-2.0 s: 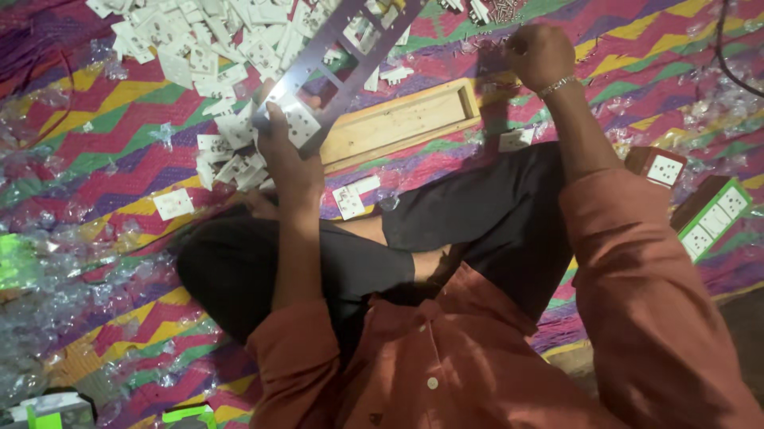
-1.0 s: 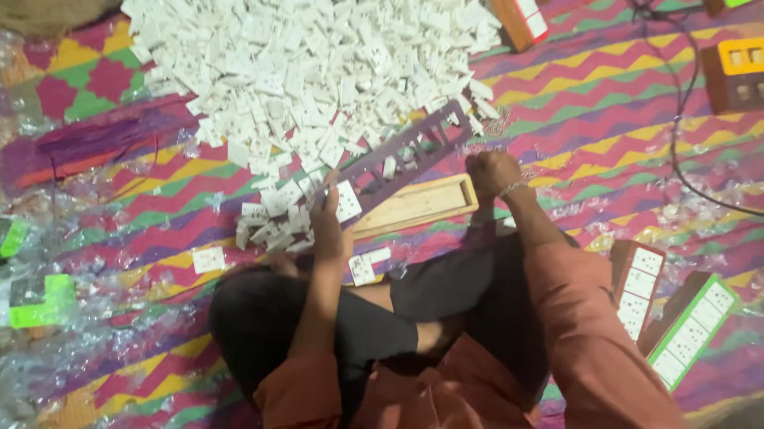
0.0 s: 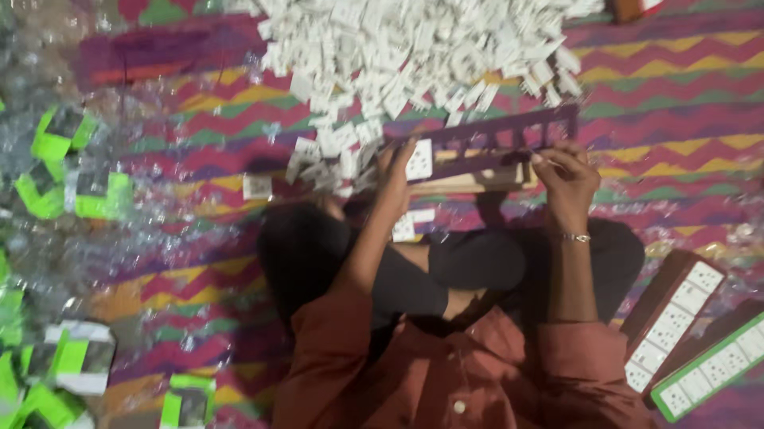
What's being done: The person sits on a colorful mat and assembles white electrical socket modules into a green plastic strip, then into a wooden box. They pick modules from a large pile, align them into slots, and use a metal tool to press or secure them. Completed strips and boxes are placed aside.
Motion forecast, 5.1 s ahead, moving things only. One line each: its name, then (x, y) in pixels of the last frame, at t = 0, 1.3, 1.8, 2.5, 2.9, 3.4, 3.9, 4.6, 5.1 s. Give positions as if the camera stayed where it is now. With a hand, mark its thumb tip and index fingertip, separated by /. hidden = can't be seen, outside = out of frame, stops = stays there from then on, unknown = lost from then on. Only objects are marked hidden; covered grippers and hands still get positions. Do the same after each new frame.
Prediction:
purple plastic faceplate strip: (487, 143) (487, 157) (483, 165) (436, 225) (394, 252) (414, 309) (434, 312) (441, 315) (441, 312)
white socket module: (418, 158) (424, 168) (429, 165) (401, 151) (390, 174) (428, 226) (446, 232) stops
left hand: (411, 145)/(419, 134) (422, 145)/(436, 137) (426, 147)/(440, 142) (396, 148)/(404, 131) (370, 178)/(392, 164) (410, 228)/(429, 224) (434, 220)/(454, 219) (439, 224)/(459, 219) (439, 224)/(459, 213)
right hand: (534, 159)/(539, 155) (429, 158)/(434, 149) (452, 160)/(467, 145) (448, 222)/(438, 184) (546, 149)/(564, 135) (564, 142)/(577, 141) (567, 122)/(575, 125) (491, 201)/(489, 200) (462, 227)/(462, 225)

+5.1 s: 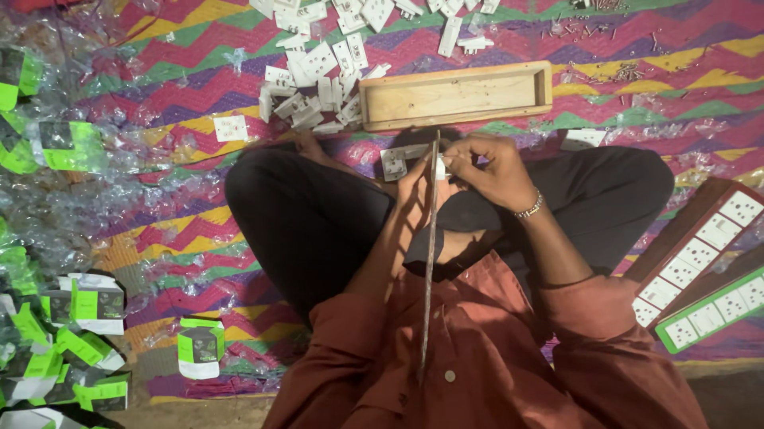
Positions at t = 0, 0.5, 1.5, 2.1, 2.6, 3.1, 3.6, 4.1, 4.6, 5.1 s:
right hand: (450, 161)/(449, 158) (448, 159)/(449, 155) (448, 160)/(451, 154) (444, 150)/(448, 153) (443, 153)/(440, 153) (443, 146)/(444, 155) (440, 159)/(440, 154) stops

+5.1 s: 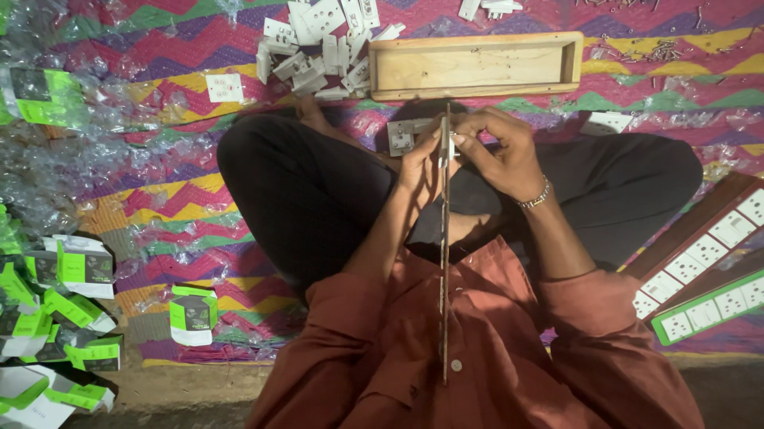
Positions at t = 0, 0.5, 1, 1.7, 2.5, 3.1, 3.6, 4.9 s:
purple plastic faceplate strip: (446, 241) (453, 241) (453, 240) (430, 247) (414, 204) (426, 195) (428, 190) (394, 180)
white socket module: (450, 144) (451, 142) (452, 142) (433, 150) (418, 143) (432, 142) (431, 141) (392, 116)
left hand: (434, 135)/(456, 117) (437, 136)/(455, 114) (442, 135)/(458, 116) (419, 143)/(435, 126) (407, 132)/(421, 126) (420, 128)/(437, 119) (422, 124)/(435, 115) (392, 113)/(404, 95)
right hand: (457, 136)/(461, 132) (456, 136)/(462, 130) (461, 136)/(464, 132) (453, 139)/(455, 134) (444, 133)/(443, 127) (449, 131)/(454, 129) (449, 131)/(455, 129) (495, 146)/(438, 113)

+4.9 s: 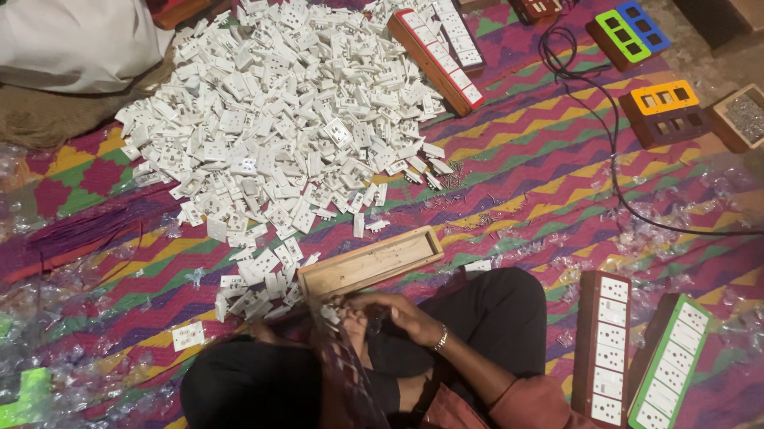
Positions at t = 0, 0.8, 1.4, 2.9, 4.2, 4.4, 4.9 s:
purple plastic faceplate strip: (346, 369) (400, 267) (377, 256) (310, 241) (333, 245) (326, 242) (292, 242)
white socket module: (331, 316) (362, 314) (368, 324) (354, 306) (361, 306) (357, 305) (355, 300)
left hand: (330, 313)/(335, 297) (362, 303)/(329, 288) (376, 312)/(372, 287) (353, 290)/(311, 269) (362, 300)/(342, 274) (359, 301)/(329, 276) (362, 298)/(344, 277)
right hand: (393, 311)/(354, 302) (383, 288)/(373, 286) (389, 270)/(386, 264) (454, 201)/(457, 199) (374, 302)/(379, 295) (370, 301)/(375, 291) (370, 302)/(362, 287)

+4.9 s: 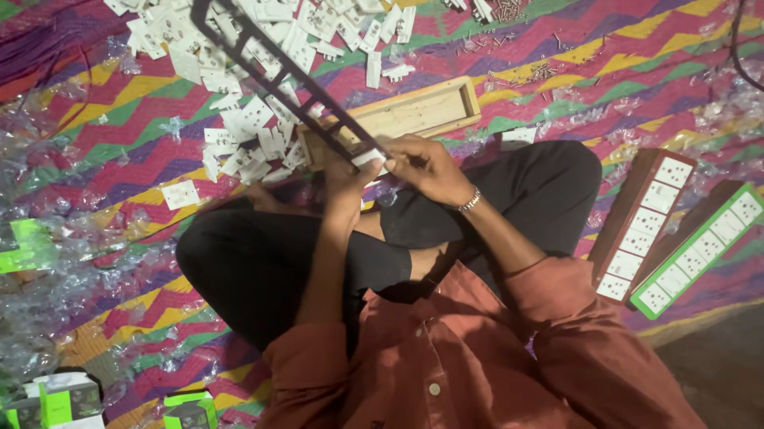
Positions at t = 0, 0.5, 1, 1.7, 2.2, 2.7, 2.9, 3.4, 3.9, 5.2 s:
purple plastic faceplate strip: (290, 83) (326, 78) (320, 78) (325, 80) (318, 79) (334, 81) (354, 85) (334, 83) (331, 84) (337, 93)
white socket module: (370, 162) (362, 155) (355, 154) (361, 160) (355, 156) (366, 158) (378, 162) (367, 159) (369, 159) (363, 166)
left hand: (378, 161)/(358, 134) (353, 161)/(343, 118) (346, 155)/(341, 117) (350, 156)/(346, 120) (346, 153)/(339, 117) (359, 155)/(353, 117) (371, 158)/(367, 127) (365, 154)/(358, 123) (367, 154)/(360, 121) (361, 146)/(358, 120)
right hand: (388, 166)/(380, 148) (464, 77)/(468, 62) (470, 72)/(477, 64) (468, 65)/(482, 62) (469, 48)/(471, 42) (410, 132)/(408, 137) (393, 145)/(393, 148) (387, 149)/(386, 150) (386, 149)/(384, 151) (376, 155)/(375, 154)

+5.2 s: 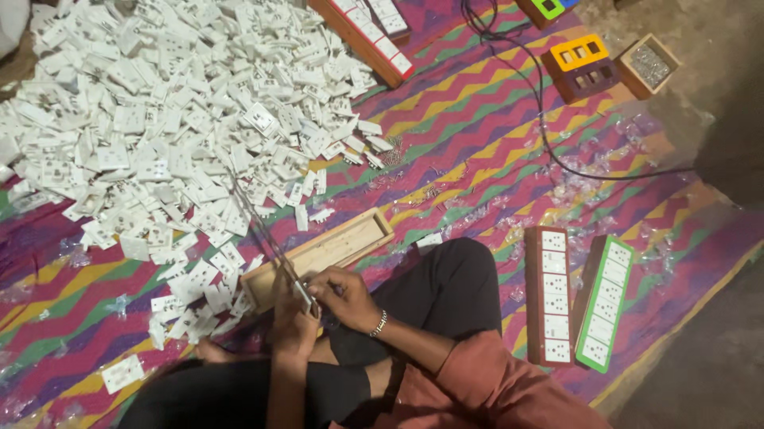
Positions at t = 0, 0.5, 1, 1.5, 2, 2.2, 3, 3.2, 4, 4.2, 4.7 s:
left hand: (301, 283)/(295, 261) (300, 293)/(291, 261) (301, 303)/(293, 260) (301, 302)/(293, 261) (300, 300)/(295, 264) (302, 304)/(294, 262) (301, 301)/(300, 267) (305, 293)/(296, 268) (305, 292)/(300, 268) (298, 298)/(296, 267) (305, 290)/(297, 266)

